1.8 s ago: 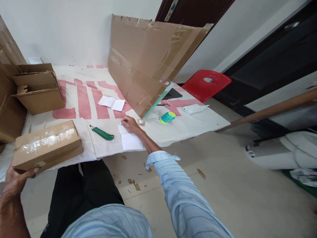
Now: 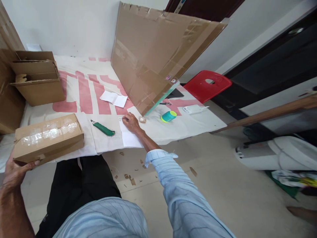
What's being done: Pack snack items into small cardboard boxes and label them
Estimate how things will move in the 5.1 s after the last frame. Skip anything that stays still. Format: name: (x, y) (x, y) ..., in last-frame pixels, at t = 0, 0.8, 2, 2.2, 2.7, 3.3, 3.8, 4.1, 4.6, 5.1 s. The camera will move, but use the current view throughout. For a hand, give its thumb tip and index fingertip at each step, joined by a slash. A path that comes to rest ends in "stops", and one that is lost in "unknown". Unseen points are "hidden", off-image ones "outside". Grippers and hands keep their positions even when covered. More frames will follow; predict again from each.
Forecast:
small taped cardboard box: (49, 140) (50, 141) (57, 150) (56, 152) (56, 156) (57, 157) (61, 155) (62, 155) (59, 153) (58, 148)
green utility knife: (104, 129) (104, 129) (104, 127) (98, 118) (54, 139) (49, 141) (56, 136) (61, 134) (104, 115) hidden
left hand: (44, 159)/(31, 143) (42, 163)/(29, 140) (40, 169)/(25, 151) (40, 172)/(27, 154) (45, 175)/(32, 154) (46, 175)/(33, 154) (47, 174)/(35, 153) (47, 174)/(35, 152) (46, 174)/(29, 144) (45, 172)/(23, 139)
right hand: (123, 120)/(122, 121) (118, 129)/(116, 126) (105, 132)/(104, 130) (100, 125)/(100, 127) (46, 145)/(54, 145) (38, 146)/(47, 146) (48, 140)/(59, 139) (56, 137)/(68, 135) (101, 120)/(104, 121) (83, 133)/(81, 126)

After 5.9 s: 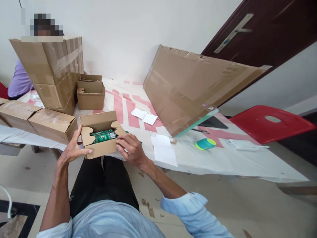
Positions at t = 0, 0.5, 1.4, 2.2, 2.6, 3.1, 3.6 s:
small taped cardboard box: (102, 137) (102, 136) (104, 138) (108, 134) (111, 134) (107, 134) (103, 136)
green snack can: (104, 136) (104, 136) (101, 138) (105, 132) (109, 131) (111, 121) (109, 111)
left hand: (92, 149)/(82, 123) (92, 149)/(82, 124) (92, 153)/(81, 127) (95, 147)/(84, 122) (99, 148)/(87, 122) (95, 148)/(84, 124) (85, 136)/(75, 115)
right hand: (117, 145)/(113, 144) (119, 132)/(122, 132) (108, 142)/(102, 137) (110, 137)/(103, 128) (112, 136)/(106, 128) (118, 123)/(113, 114) (122, 110)/(115, 112)

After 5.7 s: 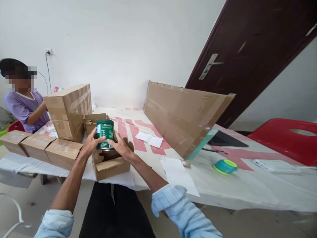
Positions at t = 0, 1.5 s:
small taped cardboard box: (112, 163) (126, 170)
right hand: (106, 138)/(108, 128) (148, 159)/(155, 161)

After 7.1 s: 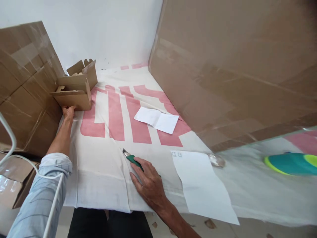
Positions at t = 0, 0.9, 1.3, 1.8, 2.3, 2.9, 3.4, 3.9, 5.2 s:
small taped cardboard box: (74, 93) (70, 103) stops
green utility knife: (134, 161) (132, 160) (132, 162) (133, 164) (131, 161) (129, 157) (127, 156) (126, 157) hidden
small taped cardboard box: (15, 182) (15, 182) (15, 182) (17, 185) (15, 181) (15, 175) (10, 181) (16, 181) (104, 178)
left hand: (75, 106)/(69, 105) (101, 163)/(102, 153) (77, 208)/(79, 199) (27, 194)/(19, 186) (26, 193)/(18, 182) outside outside outside (74, 234)/(57, 180)
right hand: (134, 170)/(129, 164) (134, 167)/(132, 159) (134, 169)/(132, 162) (136, 170)/(134, 163) (135, 168)/(133, 161) (133, 164)/(131, 159) (132, 163)/(129, 158) (132, 163)/(129, 157) (136, 170)/(133, 164)

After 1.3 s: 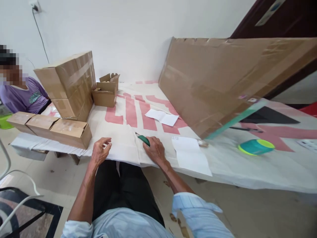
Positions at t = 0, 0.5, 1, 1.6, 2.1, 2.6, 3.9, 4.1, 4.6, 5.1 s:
small taped cardboard box: (71, 133) (73, 134) (72, 132) (70, 130) (68, 132) (71, 134) (125, 143) (128, 143) (129, 144) (114, 142)
left hand: (112, 145)/(113, 142) (81, 137)/(77, 132) (81, 137)/(76, 131) (65, 129)/(60, 124) (62, 131)/(58, 125) (64, 131)/(58, 132) (111, 156)/(100, 131) (117, 159)/(104, 132) (117, 161)/(106, 135) (112, 157)/(97, 134)
right hand: (145, 143)/(144, 140) (147, 145)/(145, 141) (146, 143)/(144, 139) (145, 141)/(143, 137) (144, 140)/(142, 136) (144, 140)/(142, 137) (146, 146)/(144, 142) (147, 146)/(146, 144) (148, 146)/(146, 145) (146, 135)/(143, 133)

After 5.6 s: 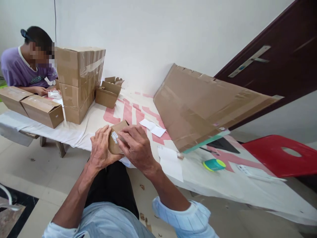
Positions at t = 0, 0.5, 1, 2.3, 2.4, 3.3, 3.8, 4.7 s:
small taped cardboard box: (119, 137) (121, 138) (124, 138) (126, 139) (126, 139) (125, 143) (124, 144) (127, 144)
left hand: (122, 152)/(113, 128) (126, 152)/(116, 129) (126, 153)/(118, 130) (127, 157)/(120, 130) (127, 157)/(120, 130) (129, 156)/(123, 131) (129, 155)/(122, 131) (127, 157)/(123, 130)
right hand: (120, 137)/(115, 135) (120, 137)/(116, 137) (122, 142)/(120, 140) (125, 142)/(124, 141) (125, 141)/(124, 141) (123, 138)/(120, 141) stops

